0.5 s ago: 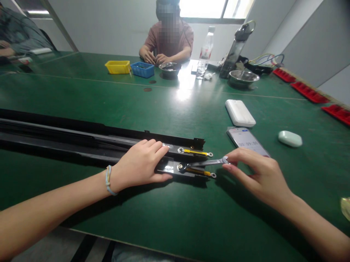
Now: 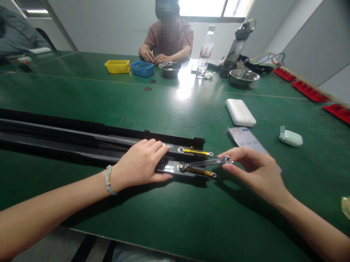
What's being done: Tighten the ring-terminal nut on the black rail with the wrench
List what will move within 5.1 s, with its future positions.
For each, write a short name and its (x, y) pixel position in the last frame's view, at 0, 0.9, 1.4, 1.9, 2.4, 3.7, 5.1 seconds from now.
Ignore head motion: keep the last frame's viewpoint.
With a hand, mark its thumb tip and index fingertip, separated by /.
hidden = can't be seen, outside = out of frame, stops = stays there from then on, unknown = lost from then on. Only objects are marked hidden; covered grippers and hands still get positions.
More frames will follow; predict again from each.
silver combination wrench: (206, 163) (208, 173) (203, 159) (205, 167) (208, 165) (208, 162) (206, 159)
right hand: (223, 165)/(232, 166) (221, 189)/(231, 178) (221, 158)/(215, 149) (226, 175)/(226, 165) (227, 172)/(224, 163) (225, 162)/(221, 154) (219, 162)/(222, 159)

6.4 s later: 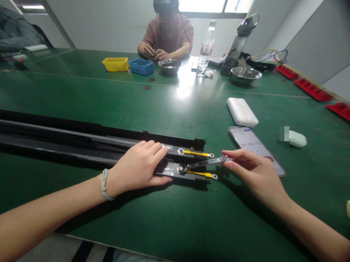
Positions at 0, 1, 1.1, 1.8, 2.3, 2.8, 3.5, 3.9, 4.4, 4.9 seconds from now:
silver combination wrench: (205, 163) (205, 163) (204, 163) (209, 174) (206, 162) (207, 167) (205, 163) (204, 163) (208, 171) (207, 163)
right hand: (223, 162)/(221, 156) (222, 167)/(223, 161) (222, 162)/(221, 156) (224, 191)/(234, 182) (222, 163)/(224, 158) (222, 179)/(232, 172) (220, 166)/(223, 159) (223, 162)/(222, 158) (226, 184)/(233, 175) (224, 166)/(223, 160)

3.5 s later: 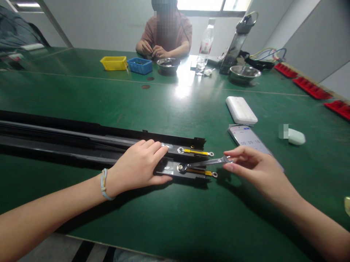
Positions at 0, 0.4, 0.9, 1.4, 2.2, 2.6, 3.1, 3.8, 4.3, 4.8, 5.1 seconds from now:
silver combination wrench: (206, 163) (204, 164) (209, 172) (208, 163) (207, 170) (206, 169) (205, 163) (211, 173) (208, 163) stops
right hand: (221, 167)/(224, 160) (224, 162)/(223, 158) (228, 186)/(235, 176) (226, 166)/(224, 160) (224, 181)/(232, 176) (223, 179)/(228, 174) (224, 161)/(220, 154) (228, 190)/(235, 181) (229, 163)/(223, 155) (231, 160)/(221, 150) (230, 165)/(222, 156)

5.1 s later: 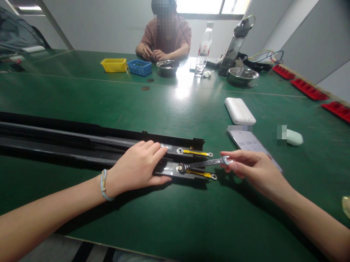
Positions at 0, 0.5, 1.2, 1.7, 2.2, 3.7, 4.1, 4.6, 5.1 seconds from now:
silver combination wrench: (204, 164) (208, 174) (206, 163) (209, 175) (205, 163) (206, 166) (210, 174) (210, 179) (207, 166)
right hand: (225, 163)/(218, 155) (228, 191)/(230, 181) (226, 165)/(222, 159) (229, 191)/(231, 181) (225, 160)/(220, 153) (227, 164)/(220, 155) (230, 184)/(230, 177) (229, 193)/(230, 184) (227, 165)/(221, 155)

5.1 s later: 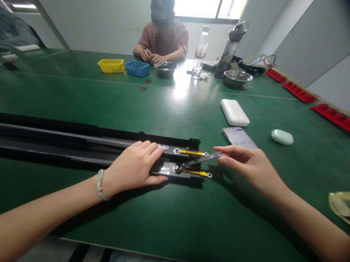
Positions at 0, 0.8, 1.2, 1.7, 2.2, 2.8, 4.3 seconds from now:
silver combination wrench: (199, 161) (202, 172) (202, 169) (199, 160) (201, 164) (202, 165) (200, 162)
right hand: (216, 159)/(212, 151) (214, 184)/(220, 182) (216, 177)/(216, 172) (215, 156)/(211, 149) (216, 168)/(214, 163) (217, 169)/(214, 163) (217, 162)/(211, 153)

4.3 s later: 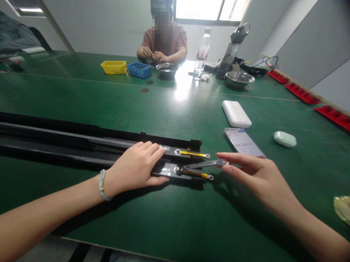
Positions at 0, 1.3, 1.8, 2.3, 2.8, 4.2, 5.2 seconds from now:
silver combination wrench: (202, 165) (204, 175) (202, 164) (202, 166) (202, 173) (204, 172) (201, 164)
right hand: (220, 165)/(213, 156) (219, 189)/(225, 186) (219, 163)/(216, 155) (219, 168)/(217, 161) (215, 186)/(222, 184) (220, 181)/(222, 178) (218, 163)/(214, 155)

